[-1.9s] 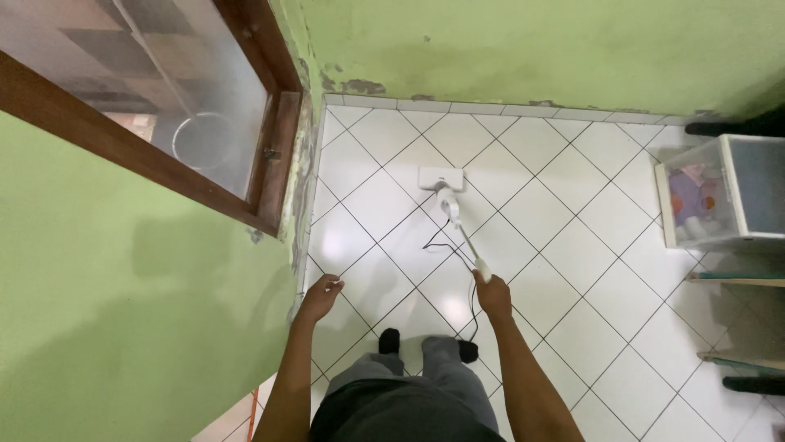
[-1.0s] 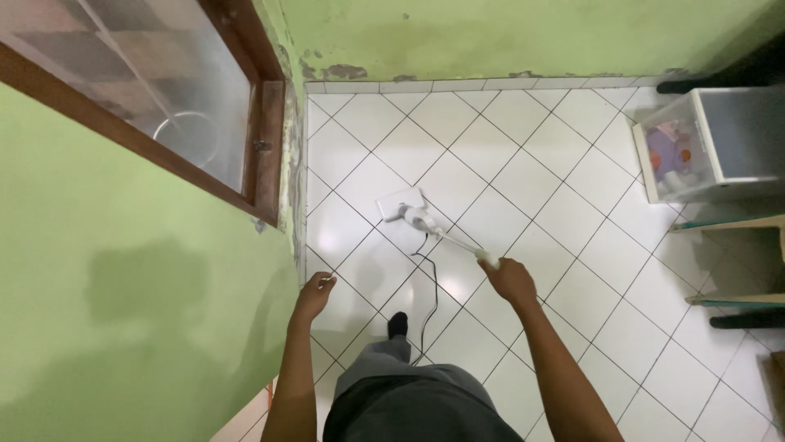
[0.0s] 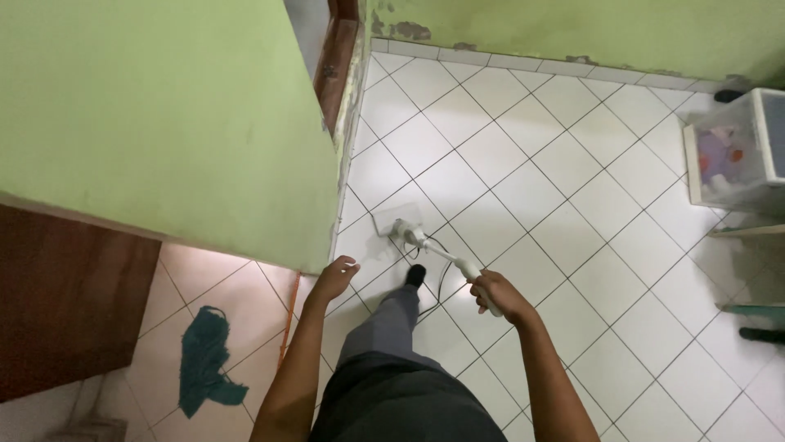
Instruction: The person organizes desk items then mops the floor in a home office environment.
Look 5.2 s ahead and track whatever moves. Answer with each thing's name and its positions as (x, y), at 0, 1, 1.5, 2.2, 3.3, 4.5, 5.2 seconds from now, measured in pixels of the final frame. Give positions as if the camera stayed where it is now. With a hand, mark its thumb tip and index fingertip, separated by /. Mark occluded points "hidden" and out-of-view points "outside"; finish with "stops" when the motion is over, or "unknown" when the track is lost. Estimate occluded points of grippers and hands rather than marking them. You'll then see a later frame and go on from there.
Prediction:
white corded stick mop: (418, 238) (372, 185) (368, 234) (373, 149) (408, 127) (450, 217) (457, 293)
left hand: (358, 265)/(353, 261) (327, 279)/(324, 275) (325, 281)/(322, 276) (347, 245)/(342, 242) (364, 188)/(357, 189) (352, 223)/(350, 219) (369, 309)/(367, 302)
right hand: (474, 277)/(473, 286) (411, 222)/(422, 238) (411, 261)/(420, 278) (395, 194)/(407, 205) (456, 146)/(470, 164) (498, 258)/(501, 289) (479, 353)/(483, 378)

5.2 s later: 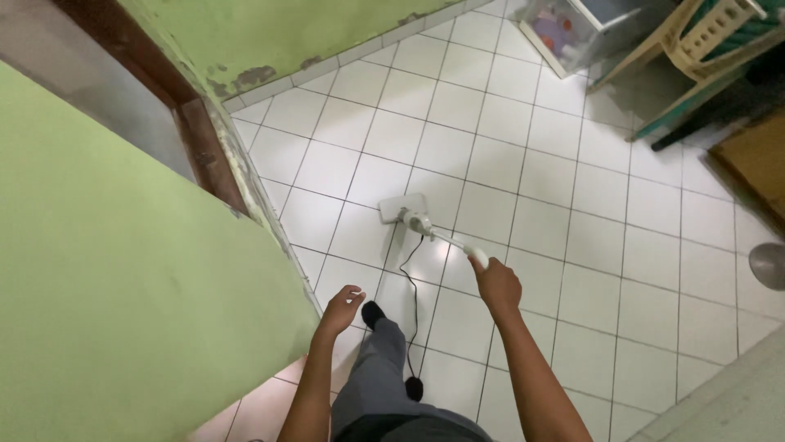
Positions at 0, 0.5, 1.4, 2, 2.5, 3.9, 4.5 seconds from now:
white corded stick mop: (422, 226) (473, 295) (466, 205) (453, 141) (452, 82) (546, 80) (531, 37)
left hand: (364, 293)/(359, 290) (382, 329)/(377, 323) (377, 245)/(371, 243) (368, 189)/(363, 191) (385, 160)/(379, 165) (445, 105)/(438, 112) (446, 101)/(438, 107)
right hand: (470, 256)/(487, 275) (533, 341)/(548, 368) (517, 258)/(526, 284) (496, 180)/(506, 204) (493, 118)/(503, 141) (611, 103)/(627, 130) (562, 70)/(565, 100)

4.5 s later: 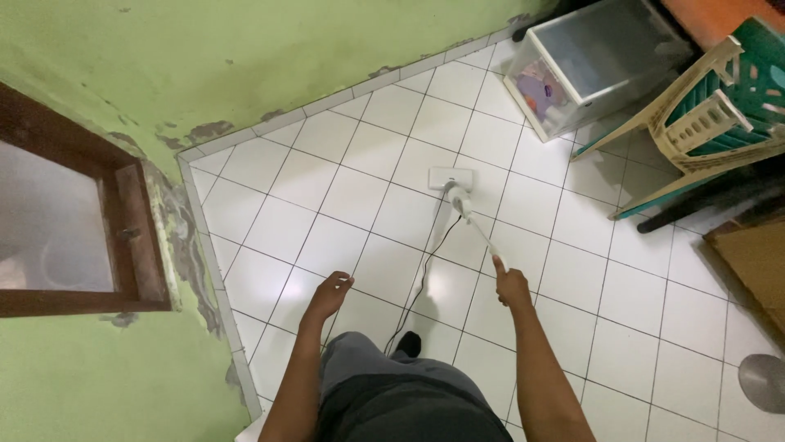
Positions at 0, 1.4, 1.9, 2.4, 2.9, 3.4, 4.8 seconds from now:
white corded stick mop: (461, 203) (458, 181) (447, 124) (465, 147) (456, 107) (431, 79) (406, 102)
left hand: (353, 281)/(347, 278) (363, 232)/(361, 234) (366, 159)/(361, 161) (365, 147)/(360, 151) (362, 147)/(356, 150) (357, 153)/(351, 157) (343, 180)/(338, 185)
right hand: (493, 255)/(498, 285) (506, 217)/(516, 240) (486, 166)/(494, 188) (536, 174)/(551, 200) (516, 138)/(533, 166) (459, 125)/(468, 155) (452, 153)/(467, 179)

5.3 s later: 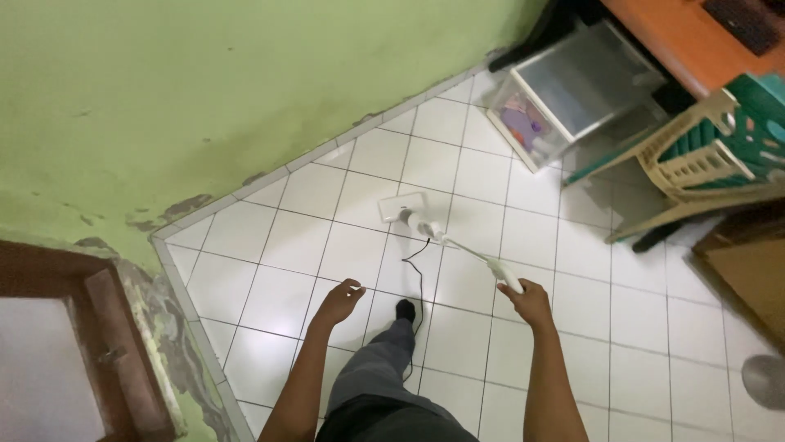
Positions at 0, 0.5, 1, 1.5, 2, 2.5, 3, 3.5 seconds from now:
white corded stick mop: (429, 230) (487, 355) (540, 437) (565, 385) (598, 324) (642, 274) (677, 231) (679, 231)
left hand: (366, 289)/(358, 287) (383, 357)/(378, 350) (425, 375)/(420, 362) (425, 349)/(419, 340) (461, 292)/(453, 285) (516, 265)/(504, 261) (562, 250)/(548, 246) (584, 219)/(569, 216)
right hand: (496, 286)/(505, 293) outside outside outside (630, 404)/(606, 431) (667, 345)/(647, 369) (679, 298)/(662, 319) (719, 282)/(700, 310)

